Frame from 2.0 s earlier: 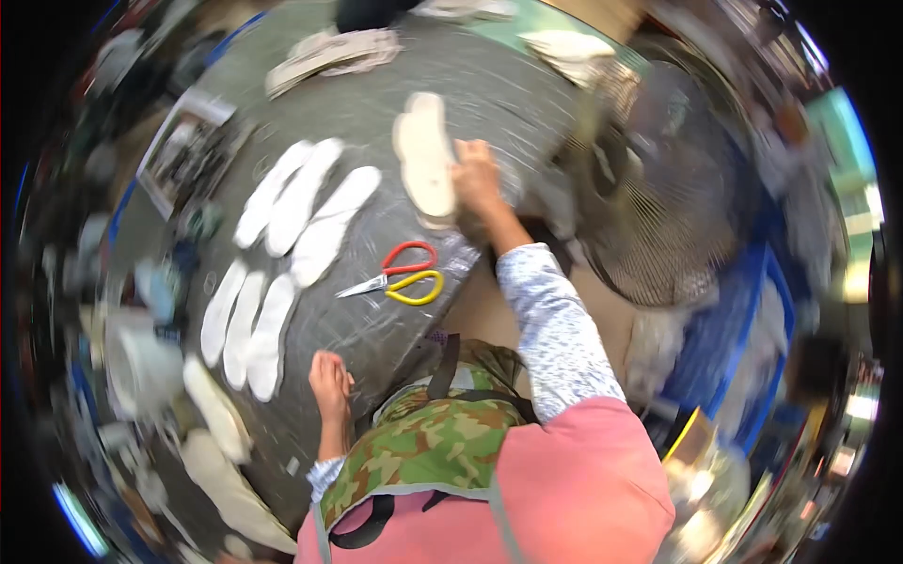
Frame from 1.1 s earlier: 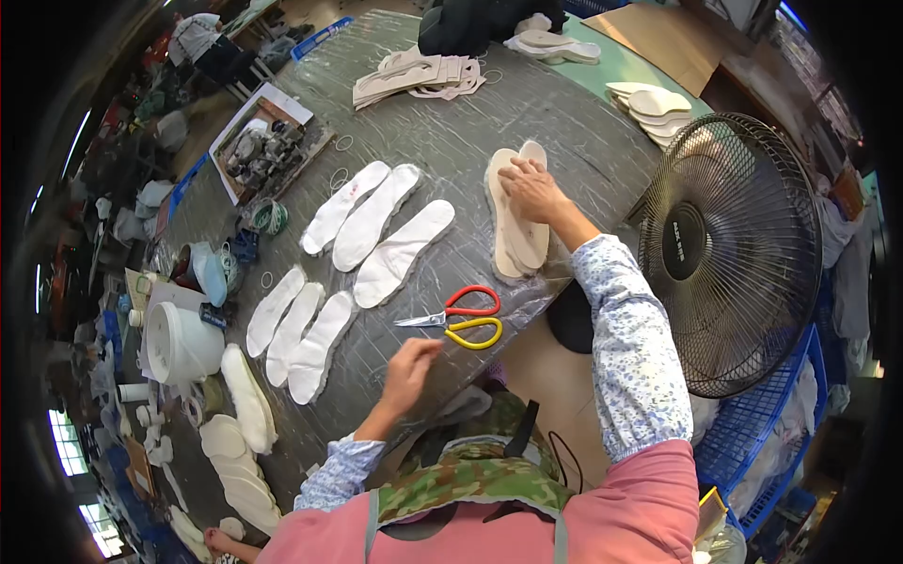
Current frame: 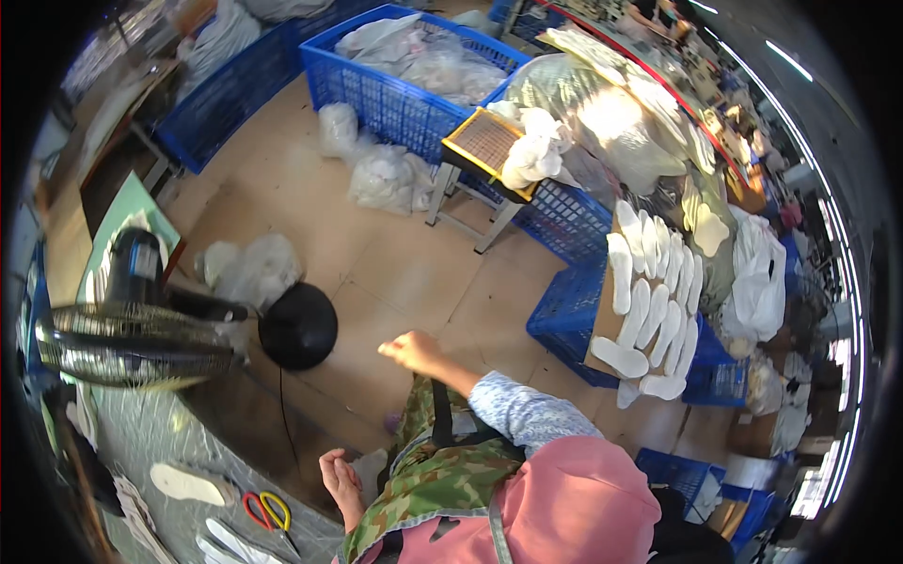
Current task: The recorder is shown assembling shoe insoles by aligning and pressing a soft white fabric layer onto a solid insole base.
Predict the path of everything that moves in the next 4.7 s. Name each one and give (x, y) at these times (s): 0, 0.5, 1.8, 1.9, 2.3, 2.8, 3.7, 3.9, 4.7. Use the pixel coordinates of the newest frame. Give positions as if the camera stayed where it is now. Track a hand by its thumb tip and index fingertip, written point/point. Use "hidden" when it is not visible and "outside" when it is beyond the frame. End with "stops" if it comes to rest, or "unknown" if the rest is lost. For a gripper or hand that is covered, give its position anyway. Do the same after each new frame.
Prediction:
bundle of white insoles: (535, 149) (537, 151) (516, 98) (528, 105) (532, 111) (532, 111) hidden hidden hidden
stool with yellow-rimmed grid seat: (488, 149) (488, 149) (488, 149) (488, 149) (512, 150) (501, 161) (494, 236) (507, 234) (408, 314)
left hand: (334, 457)/(341, 454) (464, 238)/(470, 238) (511, 102)/(511, 104) (518, 113)/(519, 117) (452, 125)/(453, 122) (432, 159)/(431, 170) (415, 420)/(417, 418) (409, 404)/(404, 399) (410, 547)/(394, 548)
right hand: (387, 347)/(395, 354) (563, 155)/(560, 166) (527, 93)/(529, 86) (532, 102)/(537, 93) (556, 162)/(573, 162) (548, 174)/(555, 186) (518, 279)/(516, 272) (512, 247)/(483, 251) (442, 329)/(439, 327)

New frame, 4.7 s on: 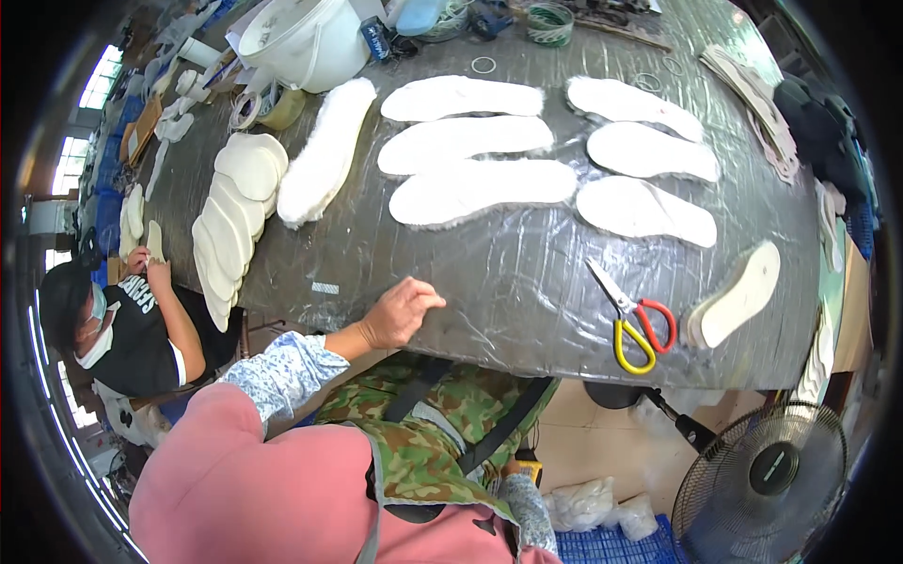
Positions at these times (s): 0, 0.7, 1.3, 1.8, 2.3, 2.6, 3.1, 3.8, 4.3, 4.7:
red and yellow scissors: (634, 320) (634, 320) (634, 320) (634, 320) (610, 329) (623, 353) (751, 192) (765, 199) (723, 199) (723, 199)
white fleece insole layer: (480, 192) (480, 192) (480, 192) (476, 186) (469, 180) (471, 194) (444, 254) (439, 253) (425, 255) (425, 259)
left hand: (418, 310)/(437, 302) (435, 340)/(451, 321) (429, 297)/(440, 284) (403, 208)/(393, 183) (380, 191)/(376, 181) (392, 210)/(385, 180) (362, 283)/(356, 254) (359, 283)/(359, 248) (336, 275)/(329, 256) (247, 259)/(233, 245)
right hand: (488, 472)/(490, 465) (469, 332)/(470, 328) (494, 282)/(497, 279) (632, 421)/(623, 423) (608, 353)/(628, 327) (619, 362)/(638, 343) (748, 203)/(760, 202) (765, 195)/(772, 190) (554, 230)/(550, 212) (549, 237)/(552, 219)

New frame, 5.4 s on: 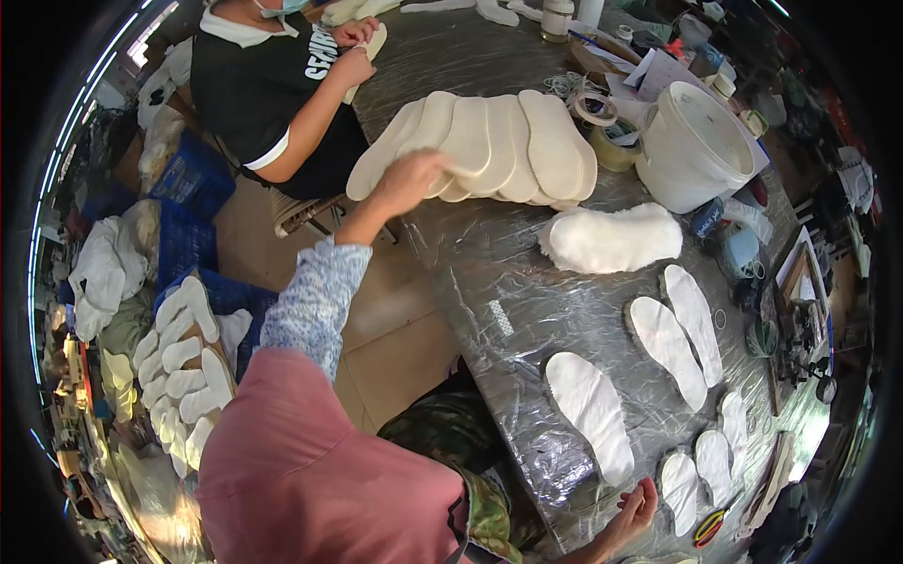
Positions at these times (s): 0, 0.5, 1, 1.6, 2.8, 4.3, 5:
beige insole base marked 4: (467, 137) (474, 138) (449, 46) (563, 426) (568, 472) (560, 457) (598, 429)
left hand: (436, 168)/(447, 156) (458, 113)/(465, 106) (419, 98)/(406, 61) (501, 335)/(519, 314) (493, 377)/(504, 386) (518, 393)/(527, 383) (537, 366)/(540, 362)
right hand: (640, 489)/(645, 481) (518, 262)/(514, 216) (533, 226)/(575, 178) (618, 479)/(615, 449) (586, 521)/(598, 509) (569, 512)/(569, 506) (613, 495)/(618, 486)

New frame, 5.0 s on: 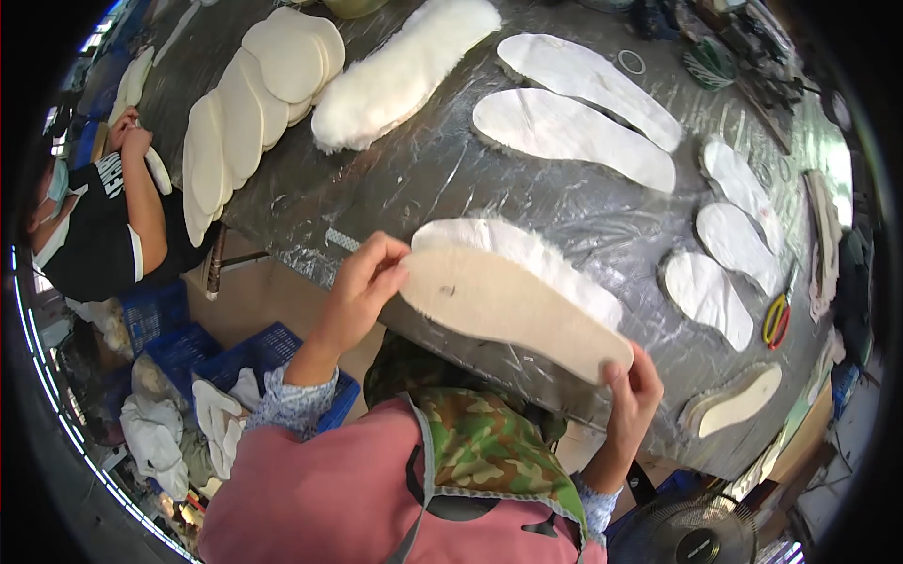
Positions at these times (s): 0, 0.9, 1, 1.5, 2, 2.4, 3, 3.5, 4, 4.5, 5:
beige insole base marked 4: (514, 307) (515, 302) (519, 300) (516, 293) (511, 291) (508, 289) (508, 291) (507, 289) (512, 282) (521, 277) (523, 279)
left hand: (405, 270)/(409, 263) (375, 256)/(383, 240) (376, 255)/(383, 238) (378, 254)/(383, 238) (384, 259)/(390, 244) (401, 260)/(420, 231) (411, 258)/(426, 227) (408, 256)/(413, 242) (414, 242)/(425, 218) (498, 257)/(526, 224) (525, 234)/(523, 226)
right hand: (612, 361)/(619, 341) (605, 349)/(623, 332) (607, 344)/(625, 331) (605, 336)/(623, 330) (606, 338)/(621, 333) (614, 340)/(630, 336) (622, 338)/(634, 336) (618, 338)/(631, 335) (610, 337)/(624, 337) (521, 335)/(558, 254) (523, 309)/(551, 250)

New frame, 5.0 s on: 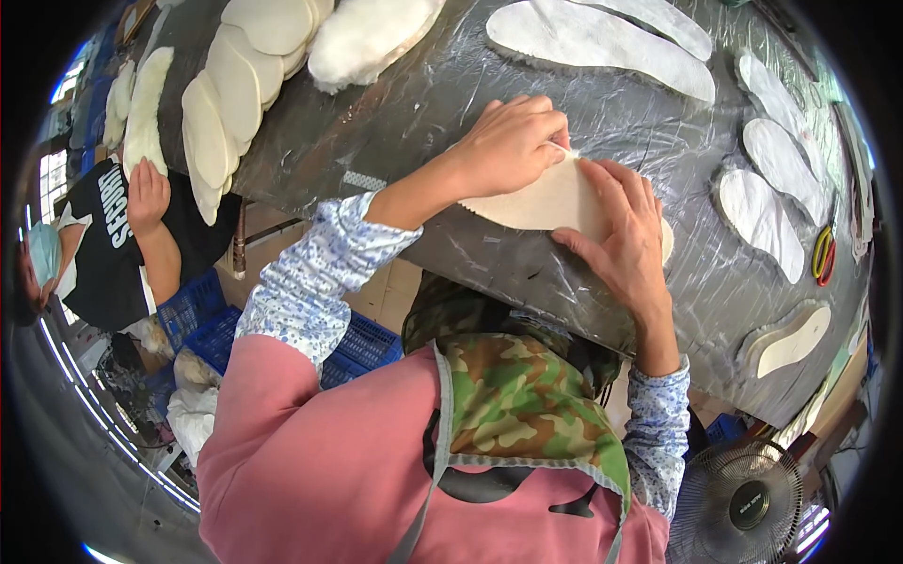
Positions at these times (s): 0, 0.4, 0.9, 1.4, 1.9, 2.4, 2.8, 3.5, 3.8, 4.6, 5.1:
white fleece insole layer: (570, 155) hidden hidden hidden hidden (526, 172) (502, 166) (457, 155) (482, 155) (591, 135) (672, 269)
beige insole base marked 4: (562, 202) (558, 195) (559, 186) (548, 186) (549, 188) (521, 208) (532, 229) (474, 121) (474, 108) (556, 174) (642, 321)
left hand: (557, 153)/(554, 145) (567, 147)/(567, 136) (555, 143)/(557, 126) (543, 199)/(551, 139) (386, 137)/(383, 100) (453, 193)/(435, 148) (468, 188)/(456, 126) outside (335, 4)/outside (365, 159)/(352, 95) (629, 334)/(646, 217)
right hand: (566, 236)/(589, 166) (550, 231)/(572, 148) (543, 226)/(566, 143) (523, 221)/(564, 142) (555, 191)/(577, 142) (573, 200)/(565, 164) (553, 199)/(556, 179) (562, 235)/(536, 225) (558, 251)/(536, 210) (660, 257)/(670, 219) (691, 324)/(752, 272)

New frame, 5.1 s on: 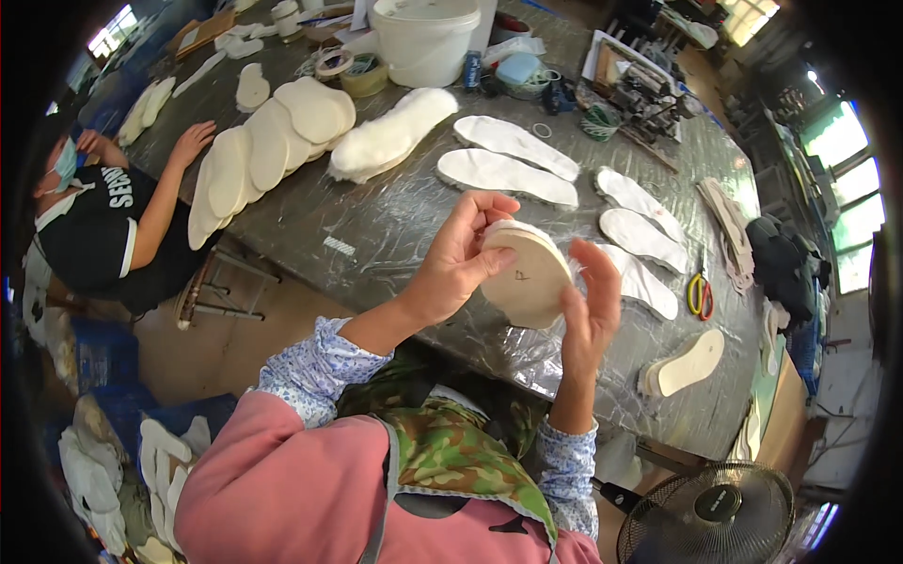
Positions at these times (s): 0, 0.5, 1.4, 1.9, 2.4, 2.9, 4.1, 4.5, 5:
white fleece insole layer: (533, 237) (499, 254) (460, 274) (481, 284) hidden hidden (509, 323) (518, 302) (512, 277)
beige insole base marked 4: (526, 276) (511, 268) (451, 295) (469, 301) (450, 300) (454, 294) (462, 294) (474, 281) (461, 266)
left hand: (516, 258)/(514, 206) (518, 228)/(517, 203) (377, 248)/(385, 236) (441, 305)/(457, 267) (508, 351)/(530, 308) (435, 295)/(442, 256) (463, 319)/(493, 275) (486, 314)/(504, 259) (503, 278)/(515, 230)
right hand: (562, 288)/(588, 247) (542, 233)/(545, 227) (503, 328)/(509, 312) (553, 338)/(553, 326) (538, 330)/(532, 326) (536, 319)/(524, 324) (528, 322)/(514, 316) (543, 278)/(522, 289) (524, 258)/(511, 264)

